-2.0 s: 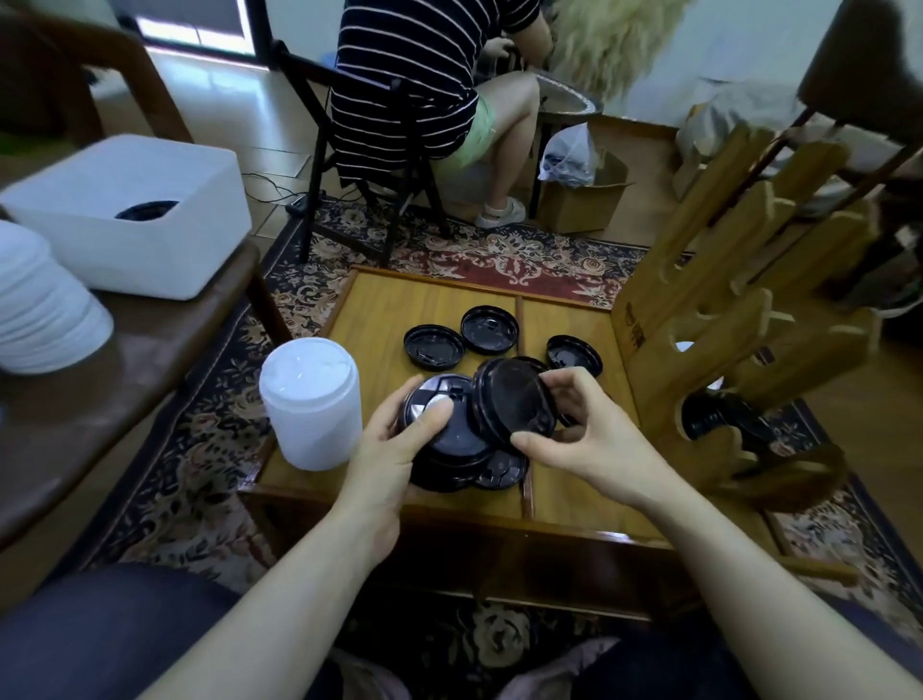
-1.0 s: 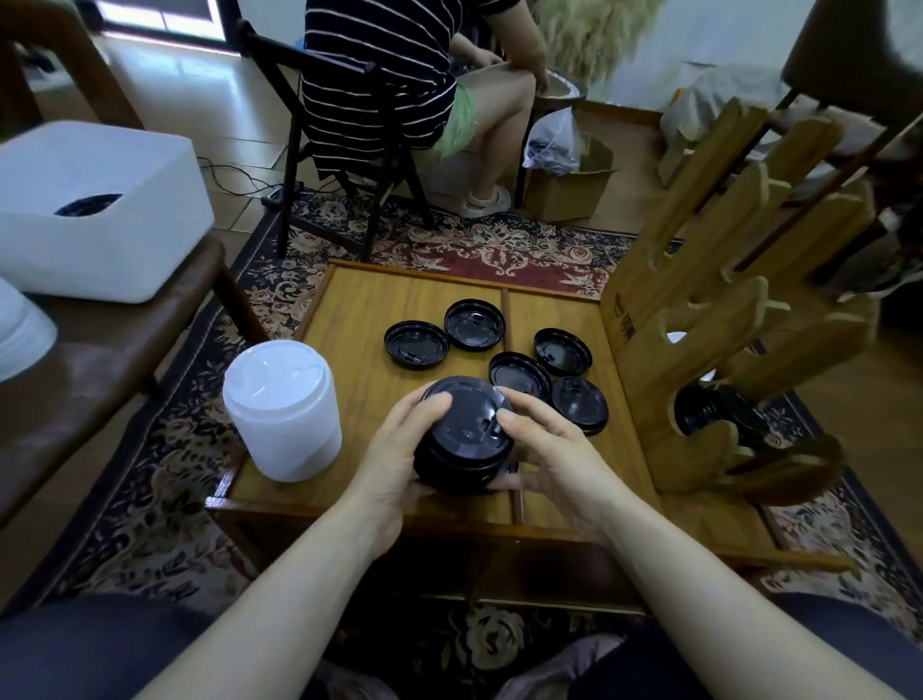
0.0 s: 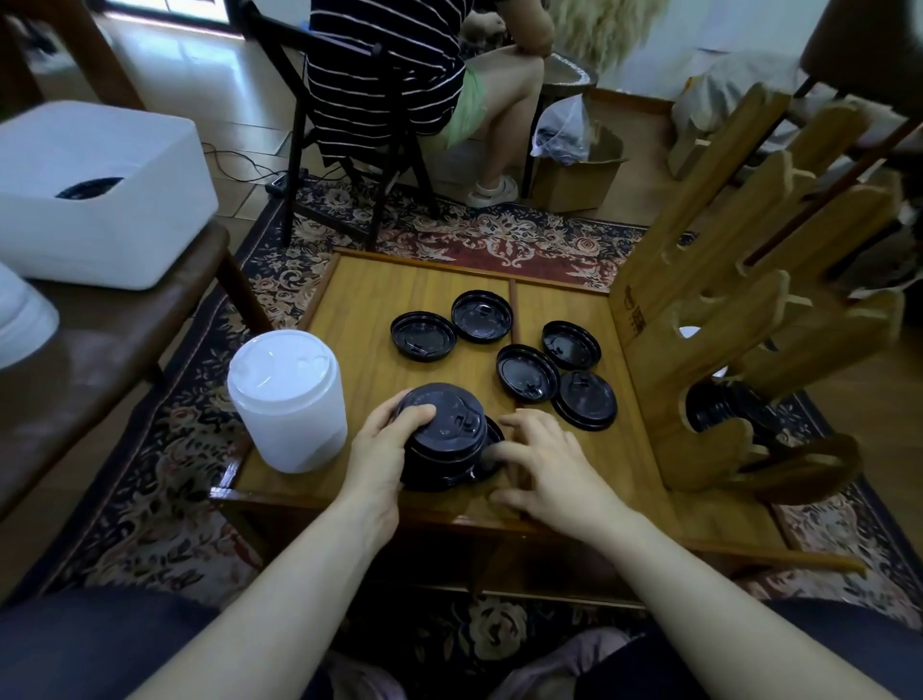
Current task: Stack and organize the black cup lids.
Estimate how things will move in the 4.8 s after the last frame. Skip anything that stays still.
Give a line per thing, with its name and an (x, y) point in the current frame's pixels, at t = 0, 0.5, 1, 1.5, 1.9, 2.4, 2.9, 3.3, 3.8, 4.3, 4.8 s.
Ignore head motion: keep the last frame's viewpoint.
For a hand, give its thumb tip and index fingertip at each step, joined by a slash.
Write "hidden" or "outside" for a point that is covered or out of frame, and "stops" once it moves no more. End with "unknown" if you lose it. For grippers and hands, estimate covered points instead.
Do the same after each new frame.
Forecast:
stack of black cup lids: (440, 436) (461, 449) (459, 451) (468, 446) (470, 446) (471, 442) (472, 453) (474, 450) (476, 447) stops
black cup lid: (477, 447) (548, 390) (510, 407) (477, 424) (476, 432) hidden hidden hidden hidden hidden hidden
black cup lid: (526, 372) (526, 372) (526, 372) (526, 372) (526, 372) (519, 367) (502, 390) (493, 410) (480, 424) (480, 425) hidden
left hand: (436, 406)/(424, 387) (462, 425)/(447, 399) (496, 478)/(425, 380) (494, 478)/(436, 375) (492, 473)/(464, 385) (489, 470)/(463, 392) (498, 469)/(468, 392) (503, 473)/(455, 375) (505, 474)/(462, 380) (508, 462)/(454, 372) (502, 459)/(465, 386)
right hand: (487, 494)/(478, 454) (572, 386)/(569, 390) (543, 398)/(523, 395) (499, 418)/(507, 403) (491, 431)/(497, 413) (524, 393)/(524, 384) (543, 389)/(520, 385) (529, 392)/(516, 401) (508, 414)/(512, 406) (504, 424)/(507, 408) (562, 390)/(599, 351)

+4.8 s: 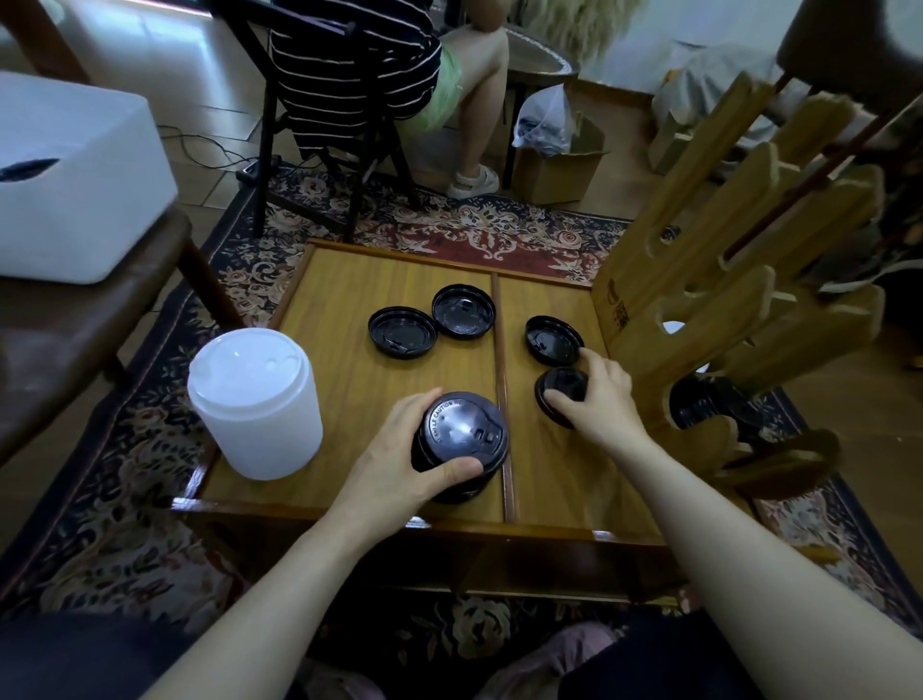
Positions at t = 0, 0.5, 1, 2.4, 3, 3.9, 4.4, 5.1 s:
stack of black cup lids: (461, 443) (464, 444) (462, 444) (461, 437) (457, 430) (456, 430) (457, 429) (452, 463)
black cup lid: (565, 395) (530, 376) (473, 425) hidden hidden hidden hidden hidden
black cup lid: (554, 339) (554, 339) (554, 339) (551, 353) (462, 308) (420, 292) (420, 326) (474, 355)
black cup lid: (463, 310) (463, 310) (463, 310) (463, 310) (463, 310) (418, 297) (420, 330) (473, 352)
black cup lid: (402, 332) (402, 332) (402, 332) (402, 332) (402, 332) (402, 332) (419, 336) (473, 347)
left hand: (486, 463)/(447, 385) (489, 473)/(450, 380) (492, 486)/(442, 369) (485, 473)/(461, 384) (485, 473)/(464, 383) (483, 470)/(461, 380) (488, 471)/(466, 379) (501, 429)/(416, 303)
right hand: (546, 387)/(583, 347) (511, 402)/(534, 339) (446, 461)/(473, 372) (555, 372)/(555, 364) (477, 314)/(474, 307) (436, 326)/(445, 322) (444, 373)/(446, 356) (515, 354)/(501, 361)

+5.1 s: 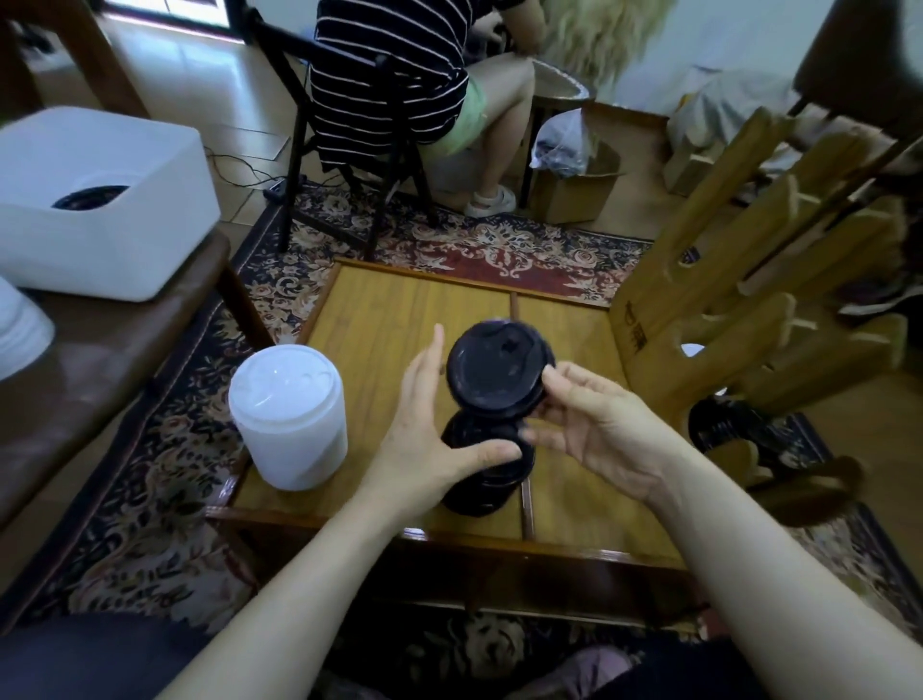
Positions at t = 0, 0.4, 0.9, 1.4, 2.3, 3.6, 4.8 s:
black cup lid: (499, 375) (501, 398) (497, 444) hidden hidden hidden hidden
black cup lid: (499, 372) (486, 391) (461, 402) hidden hidden hidden hidden
black cup lid: (499, 368) (478, 384) (456, 393) (479, 424) hidden hidden hidden
black cup lid: hidden hidden hidden hidden outside outside (469, 630)
left hand: (525, 448)/(443, 324) (520, 445)/(464, 329) (505, 440)/(432, 351) (500, 484)/(465, 363) (490, 405)/(479, 369) outside/(418, 665) (464, 622)/(453, 623)
right hand: (538, 376)/(524, 382) (539, 381)/(501, 389) (509, 425)/(522, 395) (491, 510)/(523, 391) (515, 421)/(507, 401) outside (482, 620)/(487, 591)

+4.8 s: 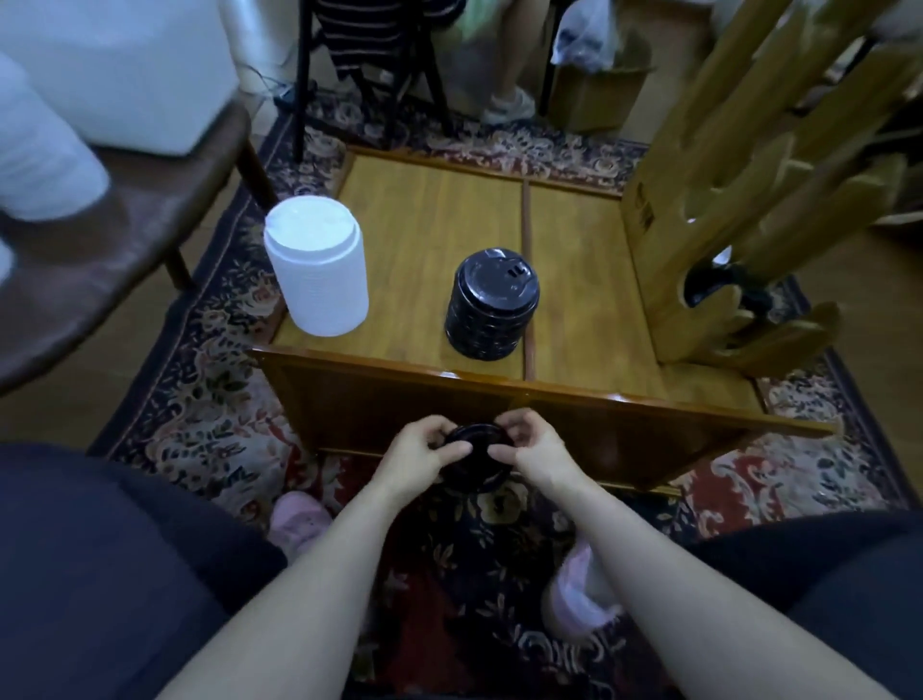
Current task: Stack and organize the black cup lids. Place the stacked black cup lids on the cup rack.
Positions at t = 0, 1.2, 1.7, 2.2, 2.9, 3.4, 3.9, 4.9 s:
stack of black cup lids: (490, 305) (490, 305) (493, 304) (484, 291) stops
black cup lid: (477, 453) (501, 272) (499, 273) hidden hidden hidden hidden hidden
black cup lid: (127, 51) (127, 51) (127, 51) (127, 51) (127, 51) (162, 87) outside (490, 239)
left hand: (473, 446)/(463, 446) (476, 252)/(467, 239) (507, 265)/(478, 241) (494, 274)/(450, 208) (215, 107)/(141, 28) (168, 102)/(136, 52) (113, 37)/outside (469, 224)/(454, 233)
right hand: (488, 447)/(493, 427) (531, 265)/(537, 262) (528, 270)/(528, 272) (518, 247)/(531, 250) outside (145, 67)/(123, 40) outside (523, 260)/(514, 218)

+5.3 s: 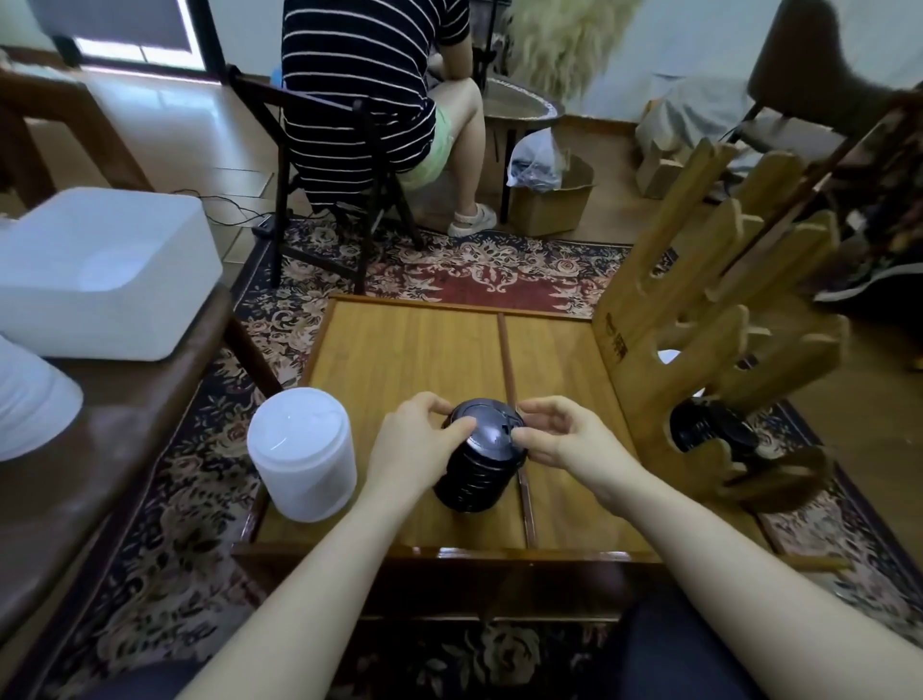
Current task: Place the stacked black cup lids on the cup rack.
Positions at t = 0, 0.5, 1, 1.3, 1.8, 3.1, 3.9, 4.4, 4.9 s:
stack of black cup lids: (479, 459) (477, 456) (474, 452) (478, 447) (537, 413) (755, 411) (754, 412) (746, 413) (763, 417)
left hand: (473, 413)/(454, 408) (462, 418)/(451, 408) (467, 424)/(451, 444) (468, 431)/(460, 441) (530, 392)/(512, 377) (779, 391)/(724, 376) (782, 386)/(705, 393) (754, 385)/(696, 398) (769, 393)/(701, 390)
right hand: (511, 432)/(516, 408) (513, 439)/(512, 421) (506, 447)/(498, 462) (512, 448)/(497, 450) (587, 395)/(560, 398) (826, 391)/(783, 380) (830, 390)/(773, 384) (822, 389)/(773, 389) (856, 395)/(789, 393)

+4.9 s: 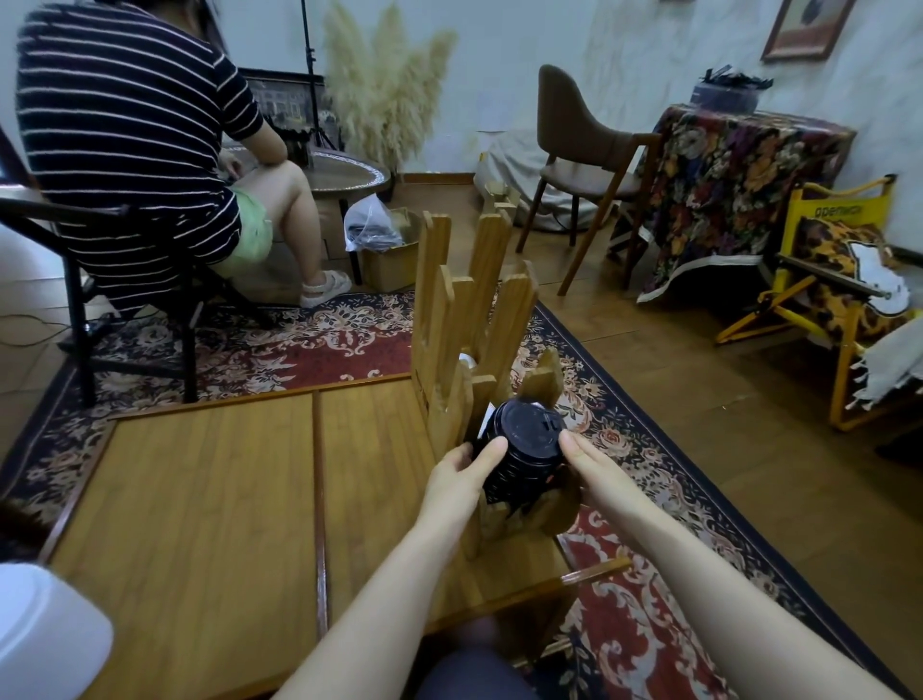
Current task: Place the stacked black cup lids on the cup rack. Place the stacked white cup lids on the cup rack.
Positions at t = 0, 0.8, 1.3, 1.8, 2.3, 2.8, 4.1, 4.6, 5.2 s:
stack of white cup lids: (48, 637) (48, 637) (48, 637) (48, 637) (48, 637) (48, 637) (49, 611) outside outside
left hand: (501, 434)/(470, 436) (501, 433)/(476, 440) (499, 439)/(471, 434) (490, 448)/(468, 425) (375, 504)/(365, 465) (30, 607)/(19, 545) (4, 658)/outside outside outside
right hand: (554, 423)/(541, 420) (545, 439)/(536, 423) (553, 438)/(543, 419) (549, 437)/(552, 405) (460, 470)/(458, 420) (191, 564)/(194, 500) outside/(62, 496) outside outside

